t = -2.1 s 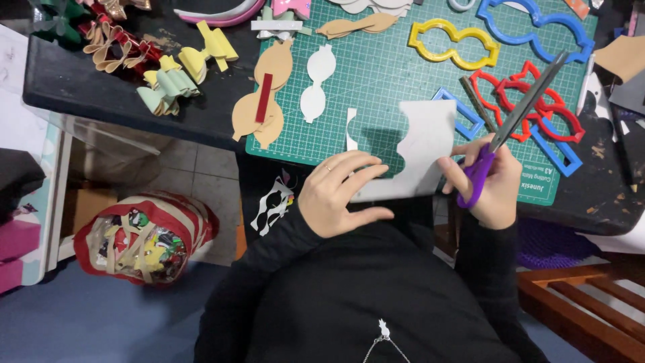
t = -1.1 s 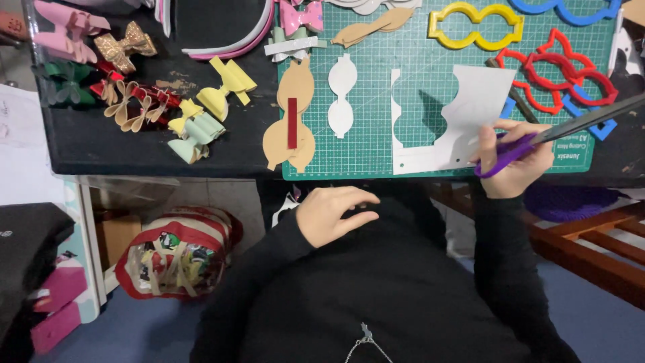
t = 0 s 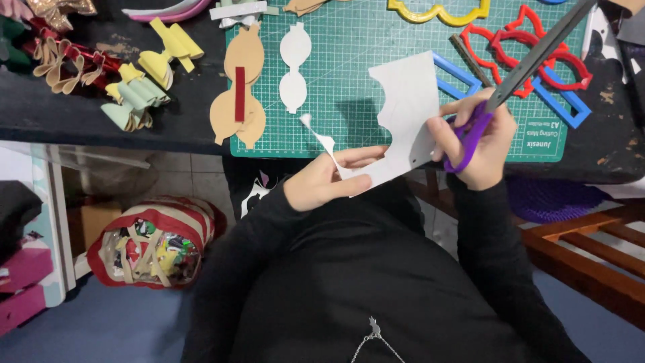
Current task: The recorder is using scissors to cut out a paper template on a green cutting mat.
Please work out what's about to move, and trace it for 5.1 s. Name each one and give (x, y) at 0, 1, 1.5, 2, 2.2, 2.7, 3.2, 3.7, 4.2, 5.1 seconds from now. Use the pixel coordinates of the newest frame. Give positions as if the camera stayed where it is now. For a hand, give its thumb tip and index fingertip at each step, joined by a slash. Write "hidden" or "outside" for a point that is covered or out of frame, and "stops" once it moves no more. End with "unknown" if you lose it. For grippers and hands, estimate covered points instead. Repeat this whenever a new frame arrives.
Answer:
purple-handled scissors: (496, 101) (483, 117) (482, 117) (430, 198) (410, 182) (403, 168) (403, 168) (405, 166) (404, 166) (401, 161)
white paper template sheet: (403, 126) (398, 117) (394, 110) (390, 81) (391, 81) (392, 82) (392, 82) (393, 81) (394, 83) (382, 90)
left hand: (367, 176)/(384, 146) (380, 167)/(377, 118) (381, 162)/(368, 109) (379, 133)/(362, 73) (380, 132)/(365, 70) (382, 136)/(368, 71) (383, 136)/(368, 72) (385, 136)/(370, 71) (387, 137)/(367, 72) (389, 137)/(354, 88)
right hand: (432, 121)/(464, 116) (424, 151)/(453, 143) (423, 149)/(452, 137) (415, 245)/(417, 223) (390, 228)/(403, 204) (383, 219)/(394, 193) (382, 220)/(393, 192) (382, 215)/(395, 192) (381, 215)/(396, 195) (382, 210)/(381, 194)

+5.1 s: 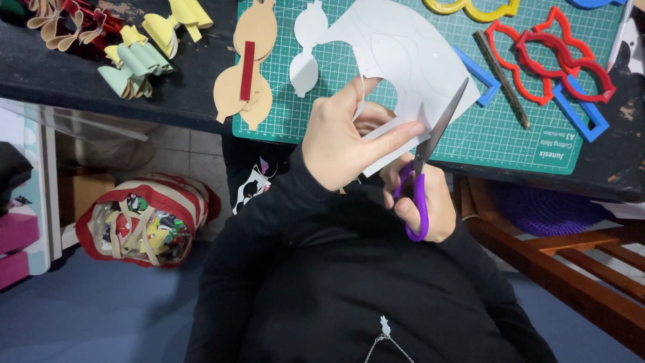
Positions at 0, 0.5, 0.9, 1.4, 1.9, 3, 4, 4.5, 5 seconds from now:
purple-handled scissors: (422, 157) (424, 157) (427, 157) (430, 158) (430, 158) (432, 158) stops
white paper template sheet: (411, 81) (412, 78) (415, 78) (418, 79) (425, 83) (433, 85) (438, 88) (439, 91) (440, 95)
left hand: (415, 131)/(381, 76) (414, 129)/(381, 69) (415, 132)/(380, 75) (414, 130)/(390, 69) (418, 135)/(396, 52) (415, 134)/(402, 43) (412, 131)/(408, 42) (411, 134)/(410, 45) (413, 142)/(422, 49)
right hand: (400, 207)/(395, 190) (401, 206)/(403, 197) (406, 207)/(400, 190) (404, 208)/(414, 198) (407, 208)/(410, 192) (412, 213)/(419, 195) (416, 215)/(425, 193) (415, 217)/(437, 199) (424, 222)/(432, 197)

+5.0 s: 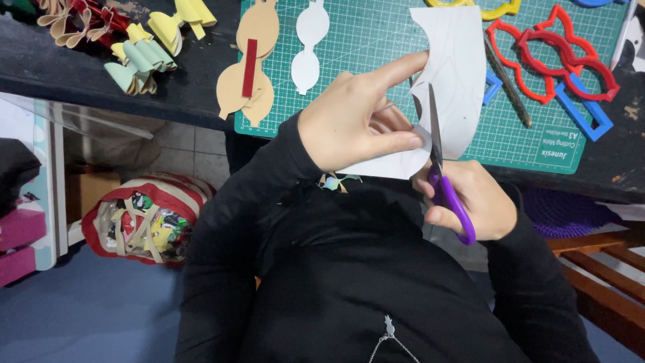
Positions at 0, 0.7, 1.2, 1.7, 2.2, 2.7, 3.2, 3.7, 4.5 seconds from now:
left hand: (416, 142)/(425, 49) (416, 145)/(426, 51) (418, 129)/(424, 52) (419, 133)/(417, 53) (417, 131)/(411, 54) (426, 121)/(412, 103) (429, 128)/(420, 128) (429, 128)/(419, 129) (431, 128)/(405, 140)
right hand: (427, 222)/(435, 197) (421, 218)/(443, 201) (413, 215)/(428, 202) (402, 206)/(404, 198) (401, 201)/(402, 194) (398, 202)/(410, 198) (412, 208)/(400, 175) (416, 205)/(401, 179) (422, 203)/(405, 183)

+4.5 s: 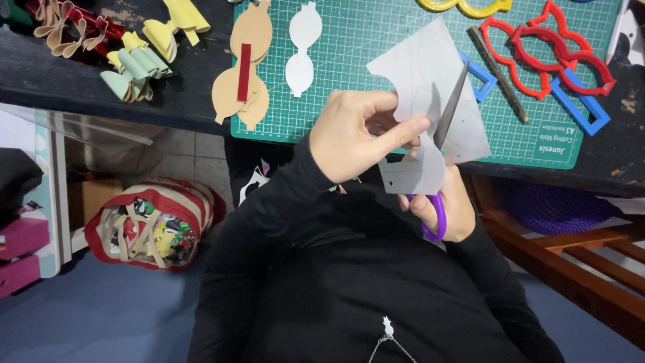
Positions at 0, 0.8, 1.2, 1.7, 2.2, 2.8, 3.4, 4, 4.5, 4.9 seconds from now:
white paper template sheet: (429, 103) (430, 103) (429, 103) (430, 103) (434, 110) (437, 111) (439, 115) (439, 120) (438, 121) (434, 128)
left hand: (423, 126)/(398, 138) (423, 127)/(400, 137) (422, 127)/(395, 138) (423, 123)/(413, 123) (421, 130)/(400, 131) (422, 122)/(412, 123) (422, 126)/(410, 127) (422, 133)/(410, 133) (429, 135)/(419, 136) (428, 135)/(422, 141)
right hand: (416, 202)/(401, 182) (416, 206)/(408, 194) (414, 204)/(414, 195) (413, 211)/(420, 197) (417, 208)/(427, 191) (420, 212)/(430, 190) (422, 212)/(444, 194) (423, 213)/(443, 193) (422, 210)/(432, 195) (411, 204)/(405, 178)

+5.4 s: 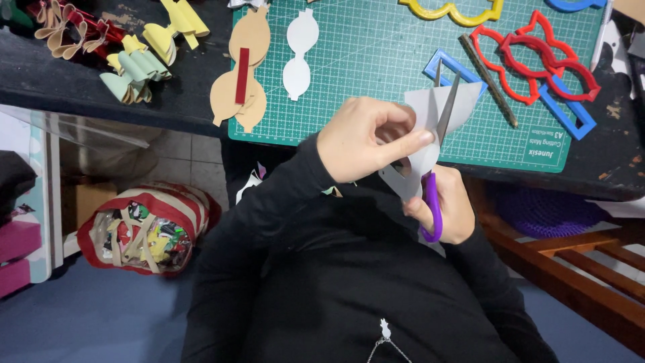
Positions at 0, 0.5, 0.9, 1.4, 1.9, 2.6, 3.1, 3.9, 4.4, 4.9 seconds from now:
purple-handled scissors: (435, 156) (445, 155) (440, 156) (440, 157) (455, 155) (444, 169) (442, 174) (423, 169) (417, 171) (416, 170)
white paper template sheet: (431, 129) (451, 124) (445, 126) (441, 127) (434, 123) (433, 134) (431, 138) (406, 113) (401, 121) (406, 123)
left hand: (428, 140)/(420, 140) (423, 130)/(414, 128) (416, 131)/(399, 128) (417, 131)/(400, 130) (436, 197)/(424, 191) (429, 171)/(438, 164) (426, 175)/(441, 160) (413, 136)/(408, 125) (399, 138)/(392, 141) (405, 141)/(384, 146)
right hand: (408, 200)/(405, 185) (430, 213)/(431, 196) (429, 218)/(437, 195) (422, 214)/(441, 201) (437, 208)/(435, 198) (409, 214)/(424, 200) (405, 214)/(424, 206) (389, 212)/(414, 205) (400, 226)/(417, 205) (402, 228)/(416, 207)

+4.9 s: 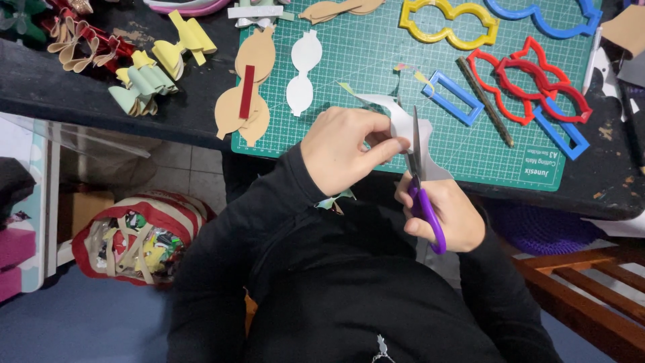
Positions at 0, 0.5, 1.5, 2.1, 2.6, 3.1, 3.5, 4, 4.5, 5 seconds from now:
purple-handled scissors: (416, 173) (419, 173) (421, 171) (423, 171) (424, 170) (426, 168) (423, 173) (427, 172) stops
white paper template sheet: (407, 126) (409, 126) (412, 127) (413, 126) (405, 107) (404, 95) (403, 96) (409, 102) stops
left hand: (406, 144)/(385, 148) (408, 144)/(390, 148) (413, 144)/(415, 136) (414, 142)/(414, 137) (412, 136)/(410, 91) (411, 133)/(402, 62) (411, 132)/(404, 66) (417, 141)/(405, 79) (415, 138)/(409, 81) (415, 141)/(409, 85)
right hand: (402, 229)/(415, 210) (402, 229)/(418, 213) (410, 222)/(400, 206) (407, 220)/(412, 214) (409, 219)/(413, 215) (415, 225)/(403, 207) (408, 226)/(394, 214) (418, 224)/(409, 213) (416, 224)/(418, 220) (412, 225)/(423, 224)

